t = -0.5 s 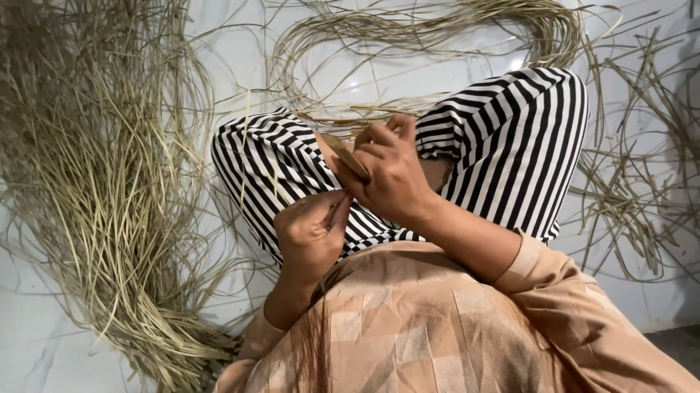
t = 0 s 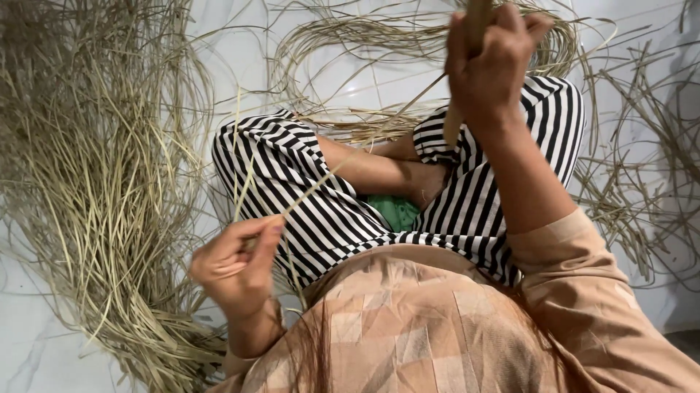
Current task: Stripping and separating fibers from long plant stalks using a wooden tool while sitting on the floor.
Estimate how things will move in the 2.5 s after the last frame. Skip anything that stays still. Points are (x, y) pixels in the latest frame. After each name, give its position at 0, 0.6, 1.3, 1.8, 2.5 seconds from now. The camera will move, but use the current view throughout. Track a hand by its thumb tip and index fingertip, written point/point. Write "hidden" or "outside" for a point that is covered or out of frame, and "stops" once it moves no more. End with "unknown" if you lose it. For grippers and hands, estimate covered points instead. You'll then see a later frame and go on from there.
flat wooden stick tool: (467, 66) (498, 72) (469, 62) (388, 133) (357, 146)
long thin plant fiber strip: (326, 177) (297, 167) (317, 174) (243, 37) (252, 188)
left hand: (270, 228)/(273, 227) (261, 202)/(260, 196) (266, 223)/(267, 220) (236, 74)/(233, 69) (238, 210)/(216, 198)
right hand: (456, 12)/(458, 57) (512, 22)/(493, 47) (472, 20)/(462, 48) (372, 137)/(359, 114) (335, 117)/(331, 116)

